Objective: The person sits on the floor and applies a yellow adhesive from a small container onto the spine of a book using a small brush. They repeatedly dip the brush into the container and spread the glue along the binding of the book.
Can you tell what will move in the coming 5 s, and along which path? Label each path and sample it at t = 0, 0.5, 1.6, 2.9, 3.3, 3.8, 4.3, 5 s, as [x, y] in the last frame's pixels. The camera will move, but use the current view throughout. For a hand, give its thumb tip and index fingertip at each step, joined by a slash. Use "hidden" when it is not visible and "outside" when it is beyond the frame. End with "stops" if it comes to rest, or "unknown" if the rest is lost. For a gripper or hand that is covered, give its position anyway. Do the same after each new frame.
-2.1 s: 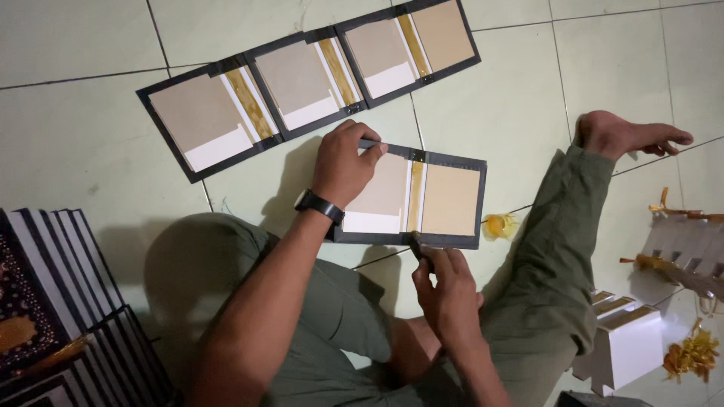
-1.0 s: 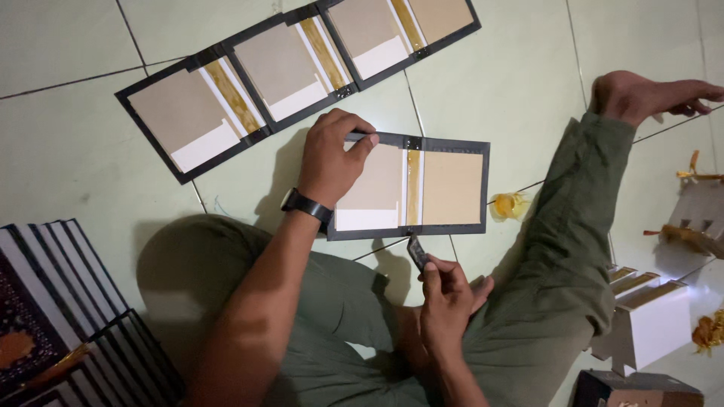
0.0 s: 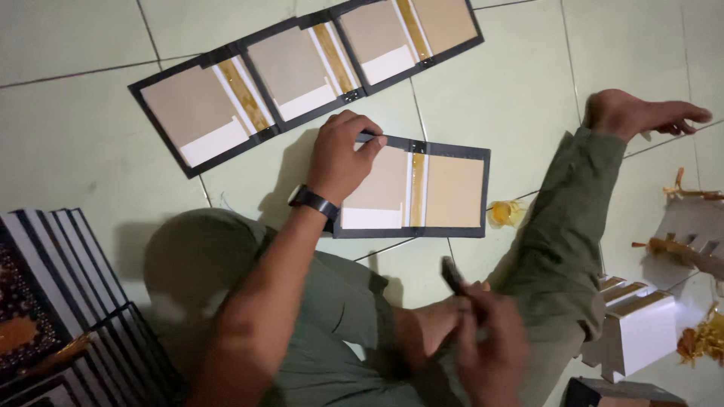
small black glue brush: [454, 277] [599, 263] [519, 212] [596, 231] [523, 223] [589, 238] outside [555, 223]
left hand: [378, 138]/[380, 138] [451, 173]/[457, 159] [510, 226]/[520, 195] [514, 227]/[515, 193] [511, 226]/[510, 192] [500, 263]/[505, 224] [540, 279]/[535, 273] [444, 229]/[438, 220]
right hand: [468, 304]/[468, 291] [655, 161]/[666, 169] [533, 204]/[528, 212] [616, 235]/[610, 239] [535, 236]/[532, 231] [594, 254]/[604, 249] outside [562, 236]/[563, 231]

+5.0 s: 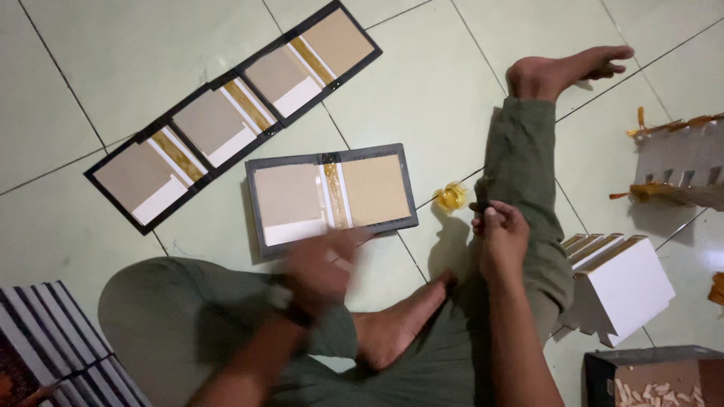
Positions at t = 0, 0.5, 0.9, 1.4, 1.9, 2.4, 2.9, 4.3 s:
small black glue brush: [482, 198] [483, 195] [481, 199] [488, 199] [507, 186] [640, 177] [601, 189] [350, 222]
left hand: [344, 227]/[337, 221] [457, 220]/[439, 183] [456, 210]/[445, 183] [453, 211]/[442, 183] [455, 213]/[441, 184] [453, 216]/[438, 186] [424, 274]/[416, 279] [268, 154]/[269, 149]
right hand: [491, 208]/[493, 203] [492, 210]/[488, 205] [494, 211]/[490, 206] [503, 211]/[500, 207] [520, 195]/[519, 190] [652, 198]/[662, 183] [622, 218]/[618, 196] [363, 229]/[366, 227]

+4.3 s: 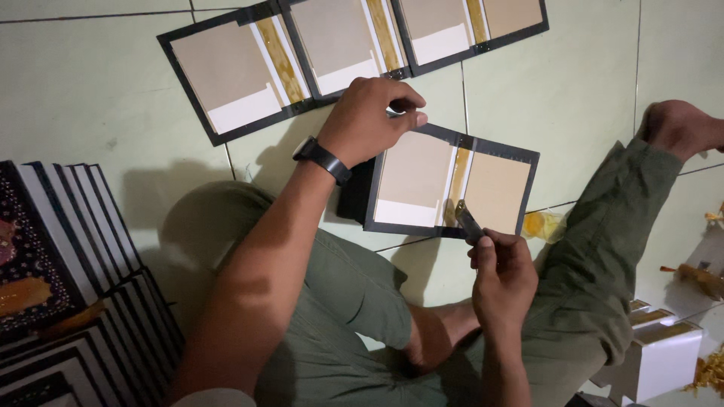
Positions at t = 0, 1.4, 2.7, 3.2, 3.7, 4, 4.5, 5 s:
small black glue brush: [469, 224] [454, 250] [465, 244] [473, 192] [477, 186] [478, 195] [468, 192] [467, 193]
left hand: [424, 116]/[422, 107] [425, 128]/[420, 119] [416, 128]/[419, 118] stops
right hand: [486, 240]/[485, 237] [463, 269]/[466, 267] [480, 254]/[478, 251] [490, 204]/[489, 202] [489, 198]/[492, 200] [493, 206]/[493, 205] [487, 197]/[485, 192] [481, 211]/[479, 207]

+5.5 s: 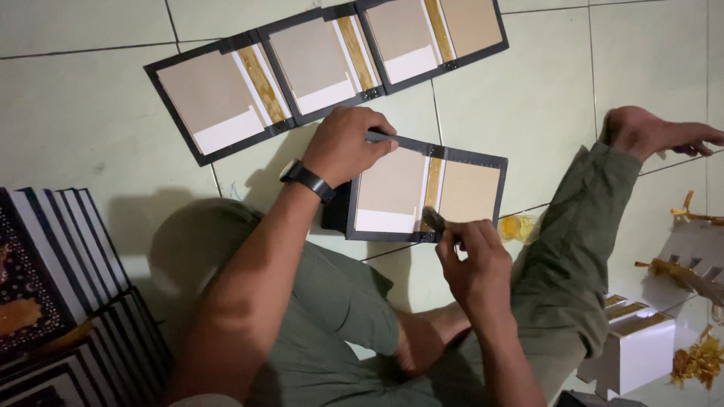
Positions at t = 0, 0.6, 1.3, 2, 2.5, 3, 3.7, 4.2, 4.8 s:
small black glue brush: [437, 223] [451, 218] [445, 183] [440, 215] [448, 230] [497, 241] [464, 266] [442, 266] [488, 257]
open black-edged book cover: [431, 193] [431, 193] [430, 194] [429, 194] [429, 193] [435, 190] [500, 114] outside outside
left hand: [389, 141]/[390, 133] [388, 141]/[390, 132] [389, 141]/[391, 134] [388, 141]/[391, 133] [390, 141]/[392, 136] [396, 135]/[392, 132] [470, 43]/[462, 44] outside outside
right hand: [451, 231]/[447, 227] [467, 232]/[463, 227] [461, 196]/[461, 192] [452, 226]/[456, 226] [467, 243]/[467, 237] [505, 264]/[503, 253] [476, 282]/[462, 273] [663, 130]/[647, 134] outside

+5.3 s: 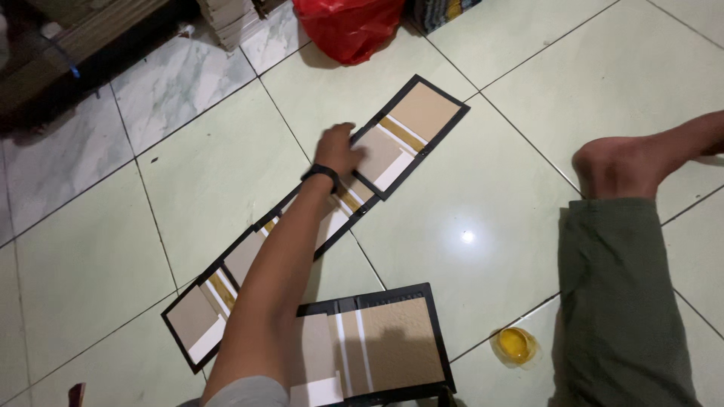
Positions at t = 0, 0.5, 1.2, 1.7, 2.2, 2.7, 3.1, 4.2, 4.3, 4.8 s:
small black glue brush: [446, 399] [447, 399] [482, 401] [551, 346] [537, 339] [526, 343] [527, 337] outside outside outside
left hand: [362, 152]/[351, 126] [394, 194]/[369, 120] [393, 197]/[366, 124] outside/[504, 392] [516, 366]/[499, 320] [512, 362]/[501, 318] [516, 359]/[501, 318] [519, 400]/[488, 342] outside/[495, 378] outside
right hand: [650, 171]/[627, 173] [641, 159]/[621, 163] [641, 148]/[616, 159] [571, 348]/[575, 338] [543, 335]/[549, 332] [536, 332]/[541, 337] [552, 325]/[551, 333] outside outside outside

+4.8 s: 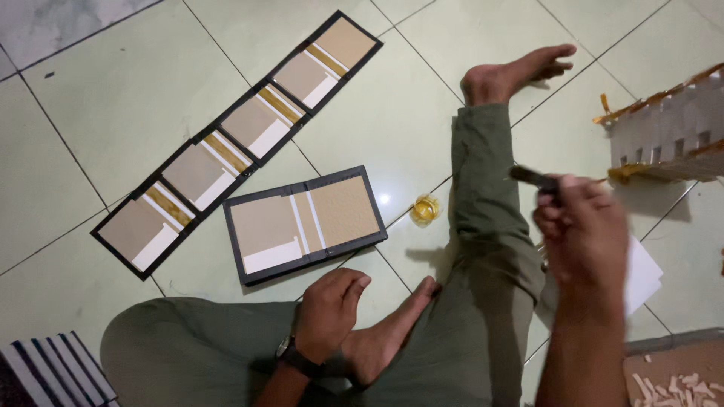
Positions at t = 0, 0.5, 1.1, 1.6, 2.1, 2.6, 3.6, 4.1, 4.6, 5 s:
small black glue brush: [535, 180] [445, 211] [550, 161] [507, 164] [301, 196] [302, 203] [303, 209] [310, 228] [316, 235] [324, 251]
left hand: [367, 281]/[367, 286] [387, 293]/[389, 288] [217, 217]/[217, 213] [250, 197]/[246, 186] [255, 201]/[255, 190] [258, 200]/[258, 191] [257, 200]/[258, 193] [258, 200]/[258, 193] stops
right hand: [561, 182]/[554, 187] [462, 221]/[462, 220] [556, 178]/[561, 166] [498, 121]/[521, 100] [316, 204]/[312, 193] [308, 205]/[308, 199] [307, 213]/[308, 209] [318, 227]/[317, 224] [325, 245]/[326, 238] [333, 264]/[334, 256]

